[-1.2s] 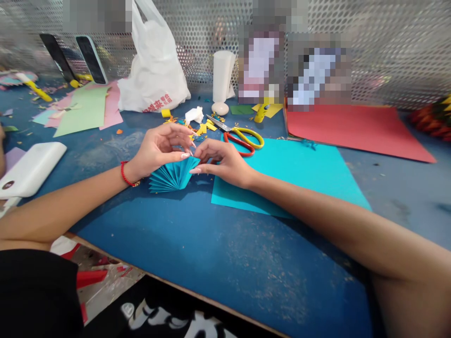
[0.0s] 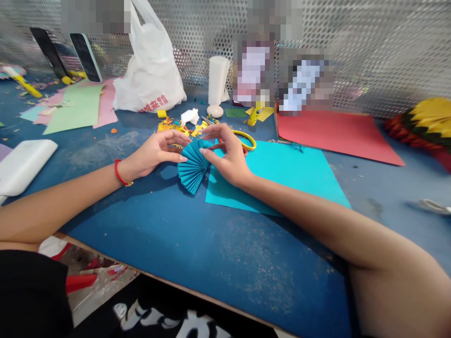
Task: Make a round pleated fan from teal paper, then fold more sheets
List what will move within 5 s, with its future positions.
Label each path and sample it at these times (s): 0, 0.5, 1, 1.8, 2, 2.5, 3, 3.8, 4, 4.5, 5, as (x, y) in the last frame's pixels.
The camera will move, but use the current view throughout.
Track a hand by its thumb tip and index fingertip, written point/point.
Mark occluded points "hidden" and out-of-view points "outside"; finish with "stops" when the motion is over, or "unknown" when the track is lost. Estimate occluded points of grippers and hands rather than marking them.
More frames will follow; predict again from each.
teal pleated paper fan: (195, 161) (191, 147) (191, 142) (189, 152) (188, 146) (188, 154) (185, 149) (190, 148) (190, 141) (186, 123) (187, 117)
left hand: (187, 160)/(189, 143) (185, 147)/(178, 127) (181, 139)/(184, 124) (191, 160)/(196, 152) (192, 154)/(187, 149) (193, 159)/(193, 153) (189, 161)/(193, 125) (190, 149)/(179, 151) (188, 141)/(176, 144) (175, 123)/(167, 127) (170, 120)/(162, 123)
right hand: (202, 150)/(204, 136) (190, 151)/(207, 156) (194, 149)/(196, 149) (194, 146)/(203, 153) (195, 145)/(202, 150) (193, 158)/(199, 163) (194, 151)/(199, 163) (191, 148)/(202, 149) (197, 140)/(209, 144) (205, 133)/(213, 136) (198, 141)/(202, 143)

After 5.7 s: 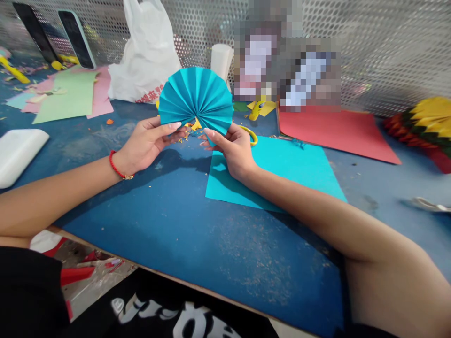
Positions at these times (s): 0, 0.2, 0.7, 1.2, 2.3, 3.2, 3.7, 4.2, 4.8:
teal pleated paper fan: (196, 100) (195, 101) (189, 116) (187, 118) (189, 121) (181, 116) (178, 114) (183, 127) (180, 114)
left hand: (182, 127)/(175, 126) (188, 136)/(184, 131) (193, 147)/(186, 130) (194, 144)/(189, 124) (194, 150)/(191, 133) (195, 143)/(188, 119) (194, 142)/(187, 123) (188, 135)/(183, 129) (157, 112)/(150, 116)
right hand: (203, 129)/(209, 130) (202, 131)/(207, 132) (194, 145)/(206, 148) (187, 150)/(207, 154) (217, 113)/(223, 134) (191, 152)/(205, 120) (193, 147)/(205, 119) (193, 144)/(197, 131) (197, 142)/(197, 136)

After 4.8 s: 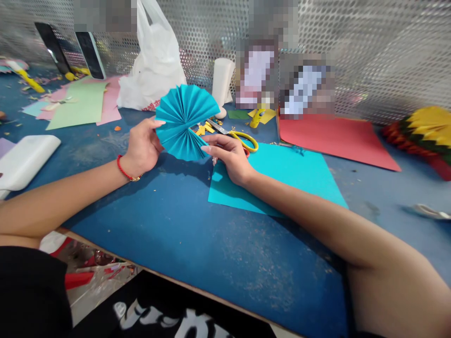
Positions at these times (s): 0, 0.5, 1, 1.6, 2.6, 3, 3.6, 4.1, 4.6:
teal pleated paper fan: (185, 122) (185, 143) (191, 149) (192, 147) (189, 152) (191, 150) (192, 161) (191, 173) (198, 179)
left hand: (163, 120)/(157, 124) (186, 130)/(181, 124) (196, 153)/(190, 128) (193, 151)/(194, 127) (193, 147)/(189, 120) (194, 154)/(188, 123) (194, 161)/(193, 132) (192, 159)/(188, 144) (196, 159)/(191, 152)
right hand: (201, 148)/(200, 143) (203, 143)/(208, 141) (201, 143)/(209, 141) (212, 131)/(225, 129) (192, 167)/(201, 150) (193, 158)/(199, 151) (207, 144)/(217, 131) (199, 150)/(209, 148) (201, 150)/(199, 152)

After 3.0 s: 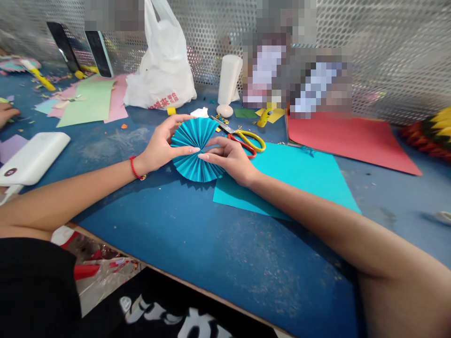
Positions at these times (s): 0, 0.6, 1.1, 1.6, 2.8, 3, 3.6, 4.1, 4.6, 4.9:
teal pleated paper fan: (197, 149) (198, 160) (196, 172) (203, 178) (201, 174) (201, 175) (203, 182) (202, 182) (204, 178) (193, 152)
left hand: (200, 153)/(194, 121) (200, 160)/(199, 130) (198, 158)/(194, 143) (202, 158)/(197, 151) (196, 153)/(201, 142) (196, 155)/(200, 143) (204, 168)/(207, 144) (203, 166)/(208, 137) (200, 155)/(203, 134) (190, 128)/(185, 120)
right hand: (199, 157)/(205, 150) (213, 143)/(224, 130) (205, 149)/(216, 147) (208, 149)/(205, 151) (203, 152)/(209, 140) (203, 151)/(214, 143) (204, 154)/(206, 152) (204, 157)/(203, 151) (213, 136)/(214, 152) (203, 147)/(211, 150)

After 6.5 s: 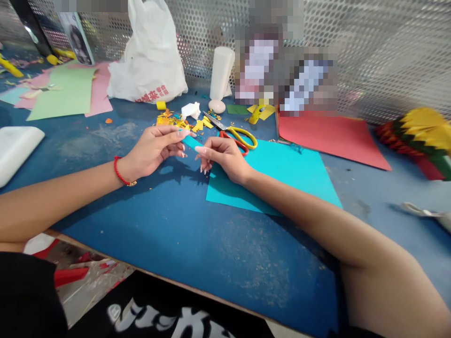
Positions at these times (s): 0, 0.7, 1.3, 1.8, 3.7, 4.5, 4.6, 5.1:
teal pleated paper fan: (192, 143) (193, 185) (199, 173) (199, 163) (194, 167) stops
red and yellow handled scissors: (231, 133) (231, 133) (231, 133) (231, 133) (249, 119) (237, 137) (230, 138) (225, 140)
left hand: (187, 134)/(187, 136) (201, 172)/(202, 173) (184, 178)/(200, 181) (193, 161)/(189, 162) (187, 165)/(186, 166) stops
right hand: (194, 148)/(204, 158) (233, 113)/(221, 143) (211, 129)/(212, 152) (206, 145)/(205, 150) (228, 116)/(237, 127) (212, 143)/(238, 144) (209, 144)/(237, 144) (213, 141)/(233, 138)

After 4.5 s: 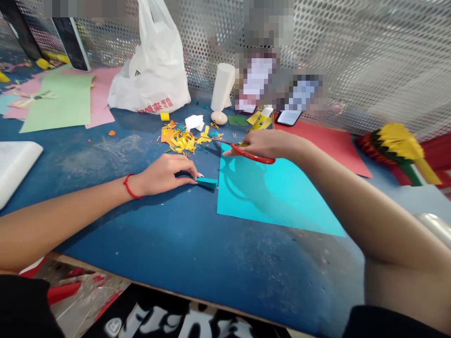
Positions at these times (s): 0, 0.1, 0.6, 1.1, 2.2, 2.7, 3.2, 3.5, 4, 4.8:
red and yellow handled scissors: (243, 150) (236, 151) (231, 153) (228, 136) (225, 148) (223, 139) (225, 139) (221, 139) (220, 147) (227, 145)
left hand: (199, 181)/(196, 180) (199, 181)/(196, 180) (200, 181)/(196, 180) (199, 181)/(196, 180) (198, 178)/(196, 180) (198, 177)/(197, 180) (197, 177)/(199, 179) (197, 178)/(199, 179) (197, 178)/(197, 180) (196, 182)/(203, 187)
right hand: (221, 157)/(243, 156) (218, 157)/(242, 157) (220, 154)/(238, 150) (216, 145)/(235, 143) (221, 154)/(238, 154) (212, 147)/(235, 150) (210, 153)/(234, 154) (215, 150)/(234, 146) (219, 159)/(231, 150) (227, 155)/(240, 147)

